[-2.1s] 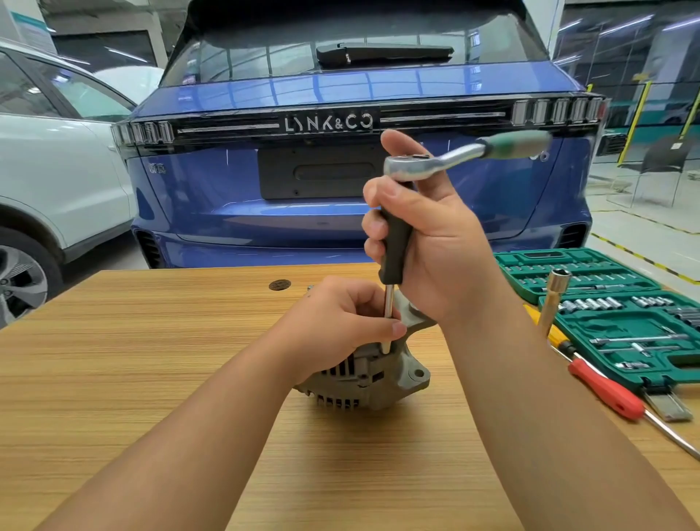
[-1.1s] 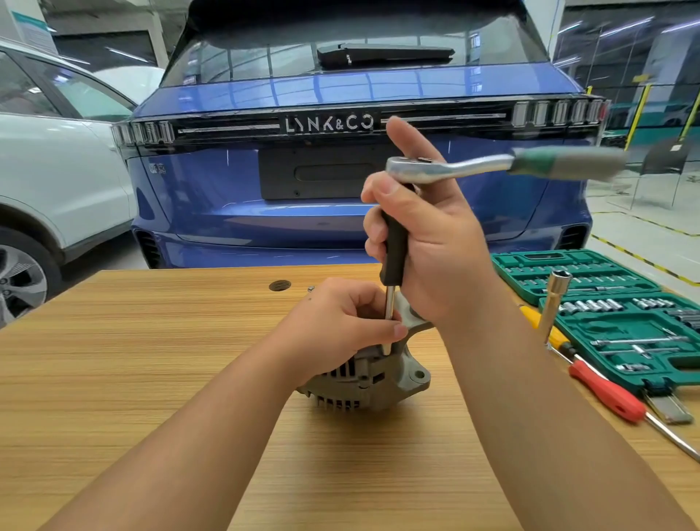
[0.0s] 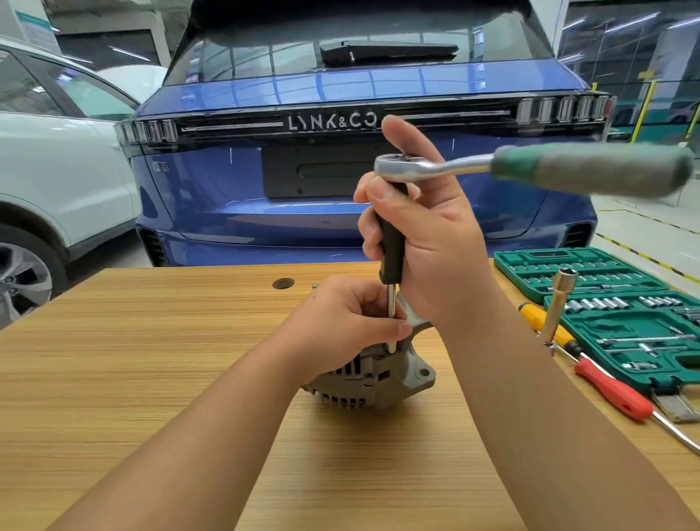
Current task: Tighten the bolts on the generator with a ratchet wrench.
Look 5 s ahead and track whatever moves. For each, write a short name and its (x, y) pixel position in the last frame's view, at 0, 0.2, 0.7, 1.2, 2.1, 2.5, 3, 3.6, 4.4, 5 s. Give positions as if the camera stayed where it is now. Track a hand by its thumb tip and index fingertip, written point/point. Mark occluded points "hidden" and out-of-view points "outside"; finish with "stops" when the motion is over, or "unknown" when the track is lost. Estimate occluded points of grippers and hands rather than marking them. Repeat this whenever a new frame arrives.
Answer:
right hand: (365, 187)/(371, 128) (383, 189)/(376, 129) (382, 163)/(383, 179) (387, 191)/(376, 132) (373, 193)/(374, 133) (423, 145)/(362, 144) (363, 191)/(366, 133) (386, 159)/(374, 160) (412, 159)/(370, 138) (363, 190)/(372, 133)

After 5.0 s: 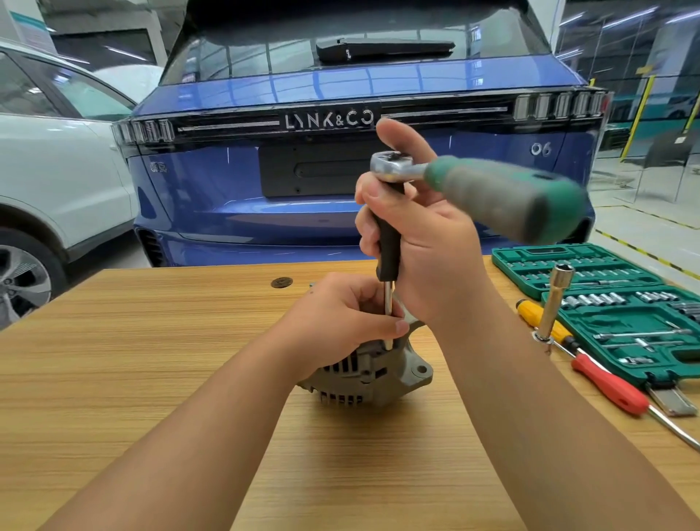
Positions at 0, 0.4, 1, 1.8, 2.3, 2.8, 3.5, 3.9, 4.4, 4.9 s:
right hand: (359, 188)/(367, 131) (419, 147)/(366, 143) (361, 189)/(365, 130) (368, 189)/(367, 132) (414, 172)/(364, 144) (372, 184)/(369, 139) (385, 157)/(381, 172) (365, 184)/(372, 127) (399, 147)/(371, 151) (359, 184)/(370, 118)

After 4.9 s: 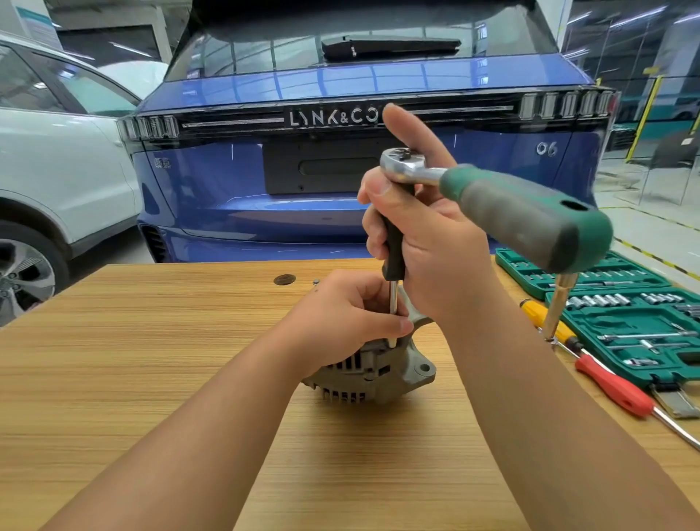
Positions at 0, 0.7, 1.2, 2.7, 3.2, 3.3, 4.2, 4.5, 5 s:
green-handled ratchet wrench with black extension: (409, 168) (421, 159) (412, 166) (414, 160) (402, 164) (403, 161) (398, 166) (418, 160) (413, 166)
right hand: (365, 180)/(377, 114) (383, 172)/(373, 148) (406, 154)/(379, 125) (380, 182)/(387, 124) (413, 143)/(372, 139) (388, 153)/(378, 161) (377, 157)/(375, 150) (384, 180)/(376, 138) (430, 160)/(373, 133)

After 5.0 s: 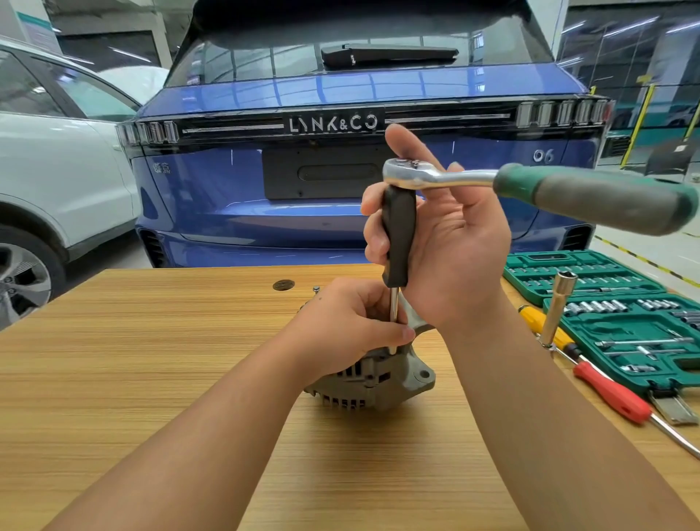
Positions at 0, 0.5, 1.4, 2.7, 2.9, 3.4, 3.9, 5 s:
green-handled ratchet wrench with black extension: (413, 175) (429, 168) (432, 170) (417, 170) (416, 173) (428, 169) (413, 174) (413, 176)
right hand: (430, 170)/(374, 143) (392, 181)/(383, 154) (391, 170)/(394, 188) (375, 191)/(381, 142) (389, 195)/(380, 137) (393, 168)/(393, 177) (379, 194)/(378, 137) (424, 175)/(381, 141)

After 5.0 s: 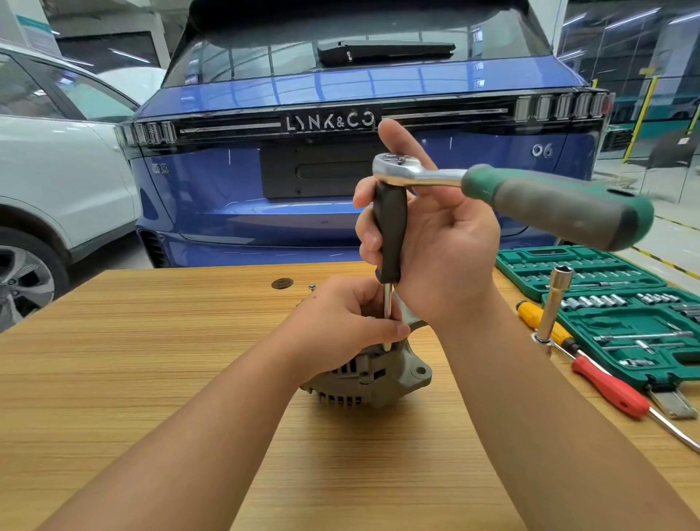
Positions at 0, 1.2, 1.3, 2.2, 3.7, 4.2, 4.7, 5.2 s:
green-handled ratchet wrench with black extension: (404, 172) (393, 171) (381, 174) (391, 171) (402, 164) (395, 171) (395, 163) (390, 177)
right hand: (414, 170)/(371, 136) (412, 149)/(364, 147) (379, 157)/(364, 171) (374, 160)/(365, 155) (366, 184)/(366, 137) (443, 142)/(351, 145) (370, 198)/(366, 157) (407, 150)/(347, 147)

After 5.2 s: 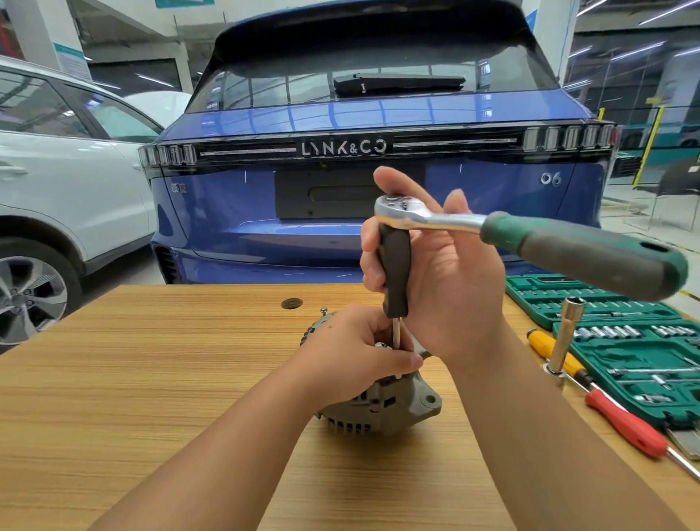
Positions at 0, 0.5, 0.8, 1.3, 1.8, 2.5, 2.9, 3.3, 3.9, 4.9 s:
green-handled ratchet wrench with black extension: (406, 214) (423, 203) (417, 207) (433, 202) (418, 208) (409, 199) (410, 207) (409, 206) (421, 206) (415, 206)
right hand: (423, 190)/(366, 185) (392, 224)/(385, 186) (400, 225)/(384, 171) (389, 205)/(383, 202) (396, 223)/(389, 165) (379, 224)/(383, 190) (385, 229)/(382, 167) (390, 195)/(387, 199) (397, 227)/(387, 167) (393, 222)/(388, 169)

